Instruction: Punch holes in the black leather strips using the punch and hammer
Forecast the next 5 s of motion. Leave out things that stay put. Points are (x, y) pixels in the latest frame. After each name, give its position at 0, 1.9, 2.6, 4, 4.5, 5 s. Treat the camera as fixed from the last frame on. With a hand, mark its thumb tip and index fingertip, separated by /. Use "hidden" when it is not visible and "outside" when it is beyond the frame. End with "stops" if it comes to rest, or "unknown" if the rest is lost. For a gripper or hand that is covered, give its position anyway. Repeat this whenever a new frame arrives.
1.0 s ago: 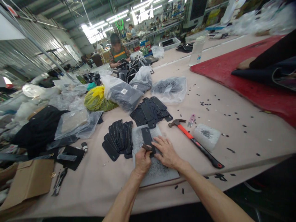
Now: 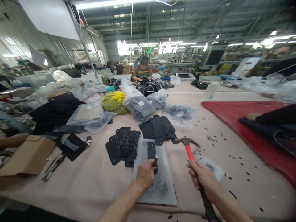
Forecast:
metal hole punch: (156, 162) hidden (144, 150) (145, 151) hidden hidden
left hand: (153, 166)/(157, 165) (170, 150)/(170, 143) (148, 156)/(150, 154) (149, 156)/(151, 154) unknown
right hand: (193, 160)/(190, 166) (174, 156)/(174, 152) (158, 169)/(155, 165) (155, 166)/(156, 156) unknown

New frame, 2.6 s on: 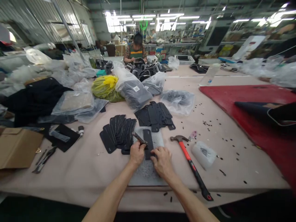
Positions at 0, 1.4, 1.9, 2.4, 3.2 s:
metal hole punch: (140, 139) (141, 140) hidden hidden (131, 147)
black leather strip: (148, 144) (148, 143) hidden hidden (167, 136)
right hand: (154, 157)/(151, 153) (151, 154)/(152, 144) unknown

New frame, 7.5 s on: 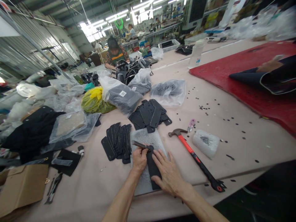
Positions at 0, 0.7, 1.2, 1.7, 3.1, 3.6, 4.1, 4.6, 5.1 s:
claw hammer with red and black handle: (194, 157) (194, 157) (192, 161) (189, 150) (194, 155) stops
metal hole punch: (142, 146) (149, 147) (148, 147) (150, 146) (147, 147) (133, 144) (135, 150) (136, 150) (141, 146)
left hand: (146, 148)/(150, 147) (148, 149)/(150, 148) (148, 151)/(150, 150) (148, 151)/(150, 150) (148, 151)/(152, 147) (139, 147)/(140, 147) (141, 152)/(143, 151) (142, 153)/(144, 151) (144, 149)/(147, 148)
right hand: (156, 177)/(152, 156) (159, 174)/(155, 158) (191, 163)/(190, 160) (176, 154)/(182, 158) (163, 158)/(160, 150) (153, 163)/(153, 154) (153, 172)/(152, 157) (155, 186)/(154, 164) (156, 186)/(154, 164)

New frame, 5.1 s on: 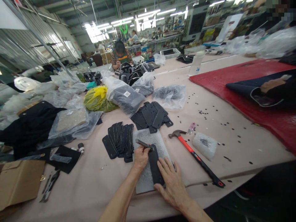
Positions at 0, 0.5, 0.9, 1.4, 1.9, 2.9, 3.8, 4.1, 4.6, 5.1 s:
claw hammer with red and black handle: (195, 156) (195, 156) (195, 156) (195, 156) (194, 153) (199, 150) (192, 156) stops
metal hole punch: (144, 144) (147, 143) (146, 142) (149, 144) (151, 145) (153, 143) (151, 145) (134, 133) (143, 148) (135, 146)
left hand: (148, 147)/(151, 146) (151, 146)/(153, 144) (151, 144)/(154, 144) (152, 146)/(154, 144) (152, 147)/(154, 145) (151, 149)/(154, 149) (151, 148)/(153, 148) (141, 136)/(143, 136) (147, 150)/(150, 149) (142, 148)/(143, 147)
right hand: (158, 184)/(157, 163) (160, 182)/(158, 161) (159, 182)/(158, 160) (160, 183)/(158, 161) (191, 151)/(189, 150) (187, 146)/(191, 153) (170, 155)/(168, 144) (156, 170)/(154, 155) (157, 157)/(156, 150) (150, 160)/(155, 155)

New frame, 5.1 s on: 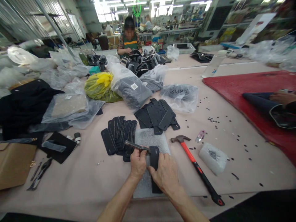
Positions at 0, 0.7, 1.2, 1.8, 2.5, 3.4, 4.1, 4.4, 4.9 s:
metal hole punch: (137, 146) (137, 146) (137, 146) (138, 147) (138, 147) (137, 146) (144, 151) (146, 154) (149, 154)
black leather strip: (155, 169) (171, 174) (170, 175) (169, 176) (168, 174) (155, 151) (151, 146) stops
left hand: (144, 150)/(146, 149) (143, 149)/(143, 148) (144, 149)/(144, 149) (144, 150)/(145, 149) (143, 151)/(144, 150) (145, 150)/(145, 151) (151, 156)/(153, 154) (152, 157)/(154, 155) (153, 158)/(155, 155)
right hand: (152, 164)/(158, 159) (175, 165)/(173, 166) (175, 167)/(173, 170) (171, 166)/(170, 169) (170, 165)/(171, 168) (163, 169)/(162, 157) (162, 165)/(159, 156) stops

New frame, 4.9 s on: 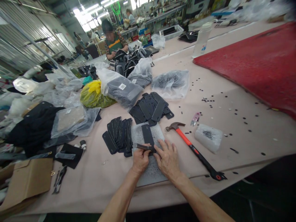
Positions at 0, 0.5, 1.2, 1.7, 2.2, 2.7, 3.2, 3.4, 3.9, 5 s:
claw hammer with red and black handle: (195, 149) (194, 149) (192, 152) (206, 145) (200, 153) (194, 150) (197, 153) stops
metal hole punch: (144, 147) (149, 148) (150, 145) (150, 143) (150, 143) (148, 142) (139, 140) (132, 137) (139, 142) (139, 142)
left hand: (148, 149)/(150, 147) (149, 151)/(152, 146) (149, 151)/(151, 151) (149, 151)/(150, 152) (149, 151)/(151, 150) (148, 151)/(150, 149) (143, 144)/(145, 143) (139, 142)/(140, 142) (142, 146)/(145, 144) (142, 147)/(145, 144)
right hand: (157, 153)/(154, 146) (178, 148)/(178, 140) (181, 143)/(181, 151) (184, 165)/(192, 166) (185, 156)/(190, 162) (186, 146)/(186, 144) (155, 154)/(151, 148) (155, 154)/(151, 148) (155, 154)/(151, 150) (156, 153)/(155, 154)

